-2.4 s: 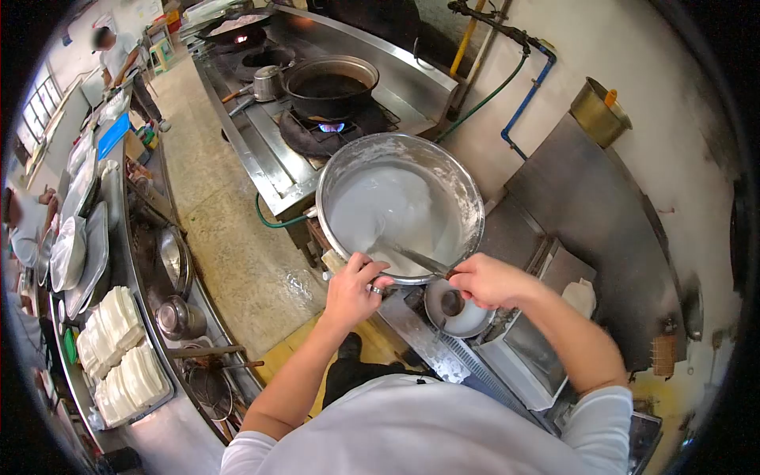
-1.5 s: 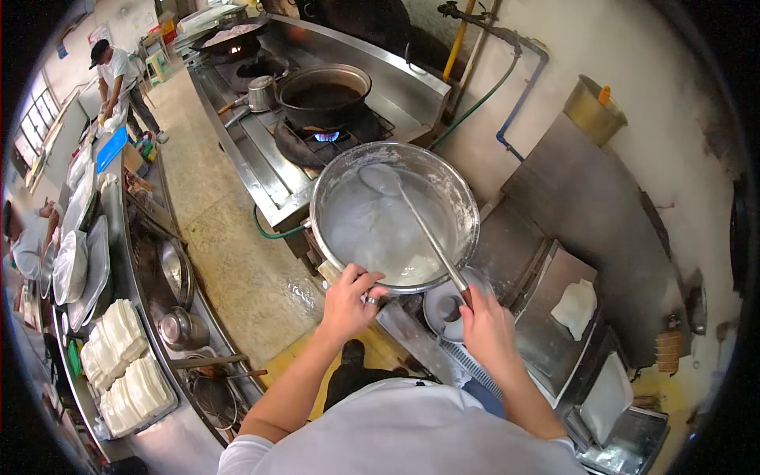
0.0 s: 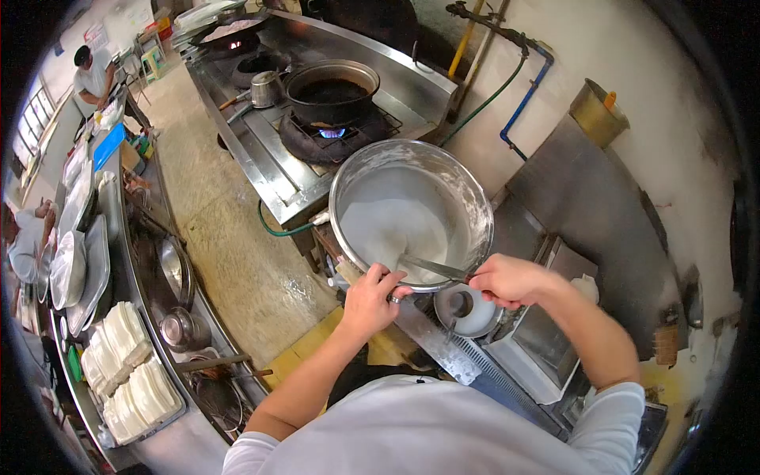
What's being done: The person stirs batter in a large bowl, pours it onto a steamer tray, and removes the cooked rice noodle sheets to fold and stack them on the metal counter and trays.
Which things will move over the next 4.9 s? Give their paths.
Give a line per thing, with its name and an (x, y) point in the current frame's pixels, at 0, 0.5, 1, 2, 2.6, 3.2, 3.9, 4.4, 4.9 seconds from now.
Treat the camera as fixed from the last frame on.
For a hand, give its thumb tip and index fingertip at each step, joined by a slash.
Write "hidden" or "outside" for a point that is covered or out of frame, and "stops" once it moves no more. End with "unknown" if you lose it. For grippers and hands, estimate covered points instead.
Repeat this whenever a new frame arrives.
long metal ladle with wooden handle: (430, 266) (430, 239) (441, 229) (469, 281) stops
left hand: (411, 290)/(403, 277) (409, 290)/(406, 276) (409, 289)/(405, 275) (502, 416)/(509, 406) outside/(550, 474) (594, 430)/(601, 420) (598, 405)/(604, 391) (583, 427)/(593, 408) (562, 442)/(568, 426)
right hand: (472, 285)/(484, 298) (467, 310)/(463, 317) (464, 324)/(477, 303) (501, 425)/(509, 410) outside (582, 464)/(583, 460) (607, 413)/(615, 404) (595, 407)/(602, 396) (584, 414)/(588, 403)

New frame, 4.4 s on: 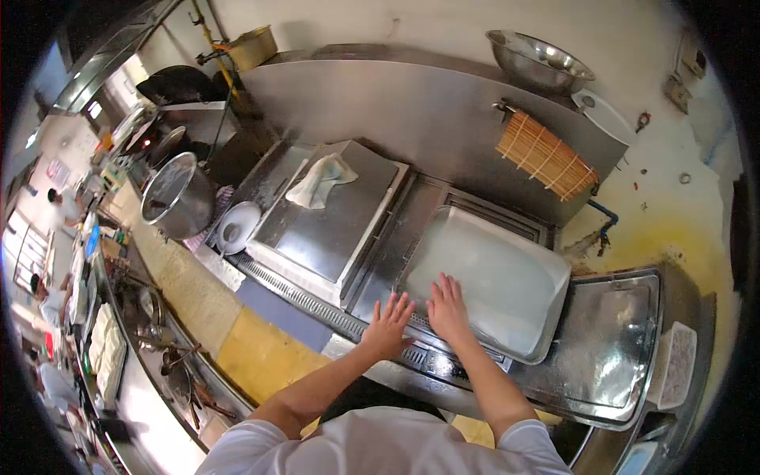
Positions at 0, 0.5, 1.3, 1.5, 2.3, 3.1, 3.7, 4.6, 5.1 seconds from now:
peaked steel steamer lid: (327, 211) (327, 211) (327, 211) (327, 211) (327, 211) (327, 211) (323, 210) (299, 180) (170, 220)
small white towel with blue patch: (321, 180) (321, 180) (321, 180) (321, 180) (321, 180) (321, 180) (317, 180) (281, 165) (153, 238)
left hand: (413, 339)/(412, 303) (375, 361)/(369, 334) (208, 334)/(234, 336) (221, 344)/(234, 342) (184, 361)/(193, 359) (205, 343)/(214, 342) (231, 300)/(239, 303) (207, 278)/(214, 280) (140, 292)/(146, 288)
right hand: (426, 303)/(435, 283) (399, 316)/(408, 299) (224, 361)/(228, 335) (222, 362)/(224, 339) (189, 368)/(181, 353) (205, 352)/(206, 334) (294, 193)/(311, 191) (251, 172)/(262, 169) (147, 259)/(148, 251)

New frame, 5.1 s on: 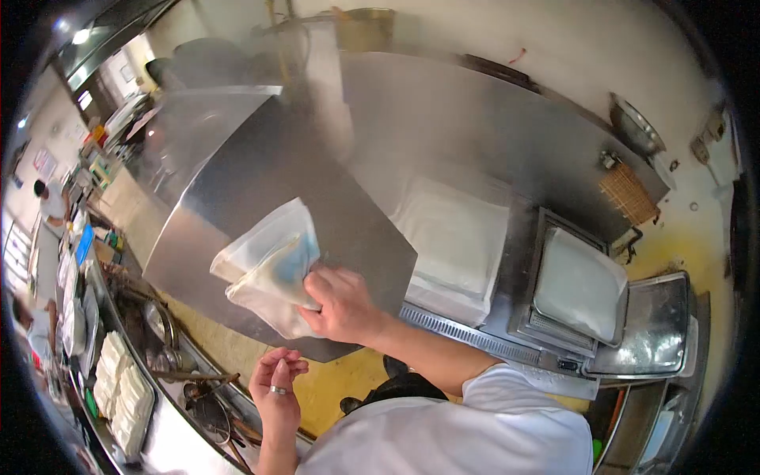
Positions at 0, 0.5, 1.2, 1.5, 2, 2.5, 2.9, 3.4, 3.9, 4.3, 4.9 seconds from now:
peaked steel steamer lid: (275, 232) (185, 383) (197, 458) (193, 454) (189, 451) (184, 444) stops
small white towel with blue patch: (273, 264) (186, 412) (182, 474) (173, 468) (168, 464) stops
left hand: (281, 362)/(285, 351) (225, 463)/(224, 454) outside outside outside outside (233, 466)/(234, 458) (343, 417)/(343, 406) (482, 357)/(480, 349) (498, 342)/(497, 337) (433, 248)/(431, 247)
right hand: (301, 306)/(315, 292) (208, 425)/(197, 419) (176, 471)/(169, 464) (166, 464)/(160, 458) (157, 458)/(150, 452) (206, 472)/(205, 468) (245, 462)/(246, 457) (367, 416)/(368, 409) (495, 364)/(495, 359) (519, 342)/(521, 332) (537, 276)/(541, 279)

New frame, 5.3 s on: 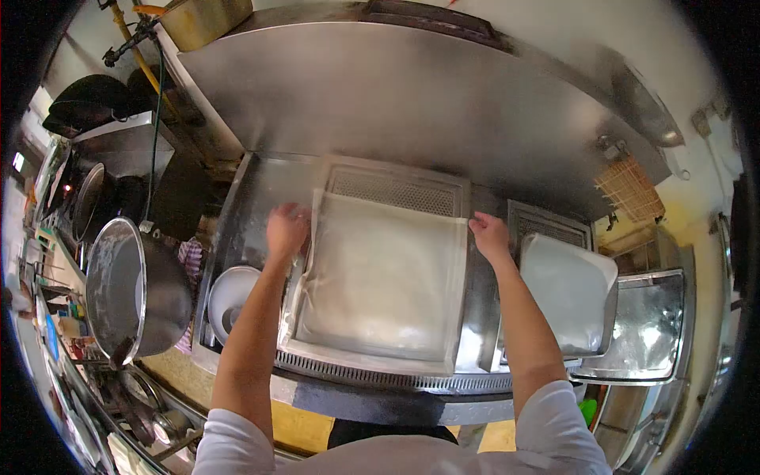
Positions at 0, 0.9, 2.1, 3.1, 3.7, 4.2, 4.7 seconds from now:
white steaming cloth: (380, 281) (368, 301) hidden hidden outside outside outside
steamed rice noodle sheet: (380, 281) (368, 309) hidden hidden outside stops
left hand: (300, 211)/(293, 207) (246, 238)/(245, 238) unknown
right hand: (471, 223)/(476, 215) (511, 269)/(513, 270) unknown

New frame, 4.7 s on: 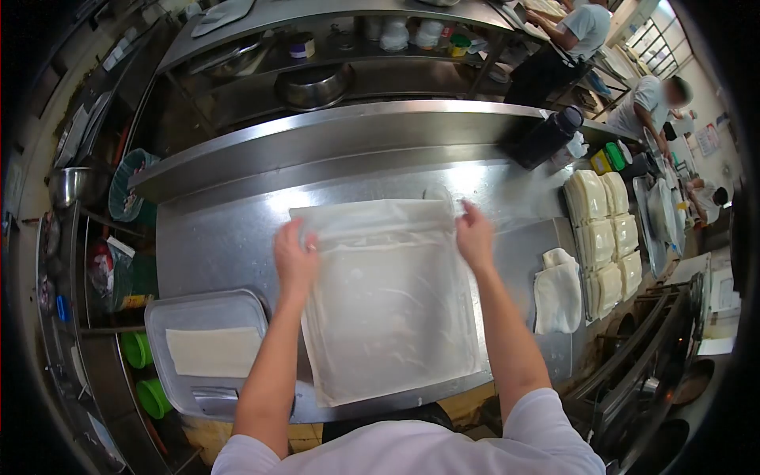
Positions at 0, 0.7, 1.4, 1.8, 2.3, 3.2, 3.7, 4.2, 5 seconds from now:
white steaming cloth: (389, 299) (386, 300) (386, 322) (386, 328) (378, 328) (377, 325) (383, 325) (389, 328) (389, 346)
left hand: (314, 238)/(302, 220) (305, 262)/(290, 236) (296, 314)/(297, 307) (321, 320)/(320, 307) (313, 321)/(310, 306) (310, 320)/(311, 306) (309, 318)/(306, 317) (312, 333)/(310, 331) (319, 399)/(316, 389)
right hand: (458, 222)/(463, 204) (453, 239)/(466, 218) (473, 287)/(465, 275) (431, 240)/(443, 211) (364, 254)/(371, 200) (324, 249)/(338, 214) (436, 300)/(434, 295) (439, 317)/(444, 308) (455, 376)/(455, 369)

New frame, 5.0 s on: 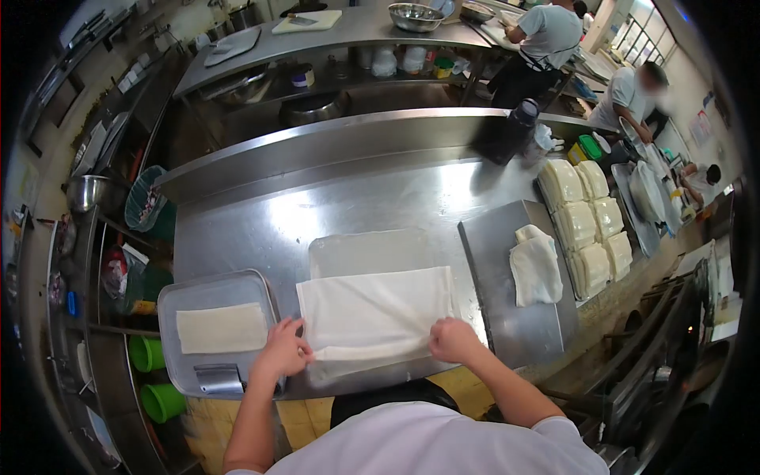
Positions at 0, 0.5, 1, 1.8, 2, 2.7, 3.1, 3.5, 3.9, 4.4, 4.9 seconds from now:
white steaming cloth: (375, 316) (392, 333) (392, 333) (392, 333) (392, 333) hidden hidden hidden hidden hidden hidden
left hand: (309, 359)/(307, 351) (438, 407)/(442, 392) (417, 471)/(431, 465) outside outside outside outside outside outside unknown
right hand: (438, 343)/(437, 336) (454, 399)/(453, 386) outside/(434, 472) outside outside outside outside outside unknown

